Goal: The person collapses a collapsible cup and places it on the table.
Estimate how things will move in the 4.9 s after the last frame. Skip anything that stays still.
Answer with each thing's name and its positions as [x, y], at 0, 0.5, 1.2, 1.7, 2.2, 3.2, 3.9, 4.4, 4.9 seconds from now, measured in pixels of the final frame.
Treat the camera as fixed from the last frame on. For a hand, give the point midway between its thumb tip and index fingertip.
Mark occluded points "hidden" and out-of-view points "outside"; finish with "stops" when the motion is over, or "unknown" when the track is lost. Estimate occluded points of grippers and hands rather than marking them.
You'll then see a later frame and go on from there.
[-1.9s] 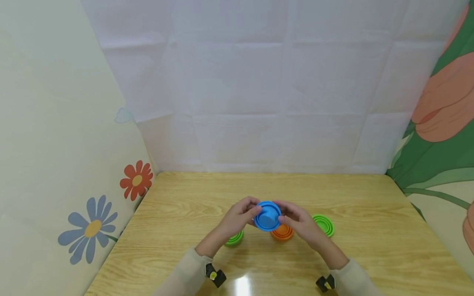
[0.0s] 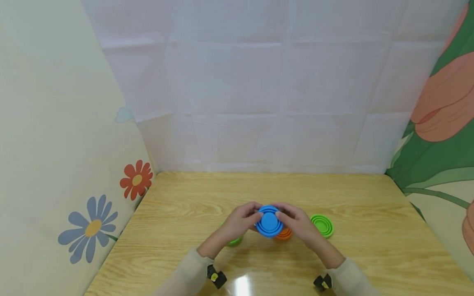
blue collapsible cup: [270, 221] [269, 221] [266, 215] [264, 211] [266, 211] [271, 216] [271, 217] [271, 213] [270, 205]
left hand: [250, 211] [249, 214] [246, 210] [245, 210] [246, 215] [252, 221] [253, 223] [251, 216] [244, 197]
right hand: [257, 208] [257, 207] [259, 205] [260, 205] [261, 204] [261, 207] [262, 206] [262, 204] [262, 196]

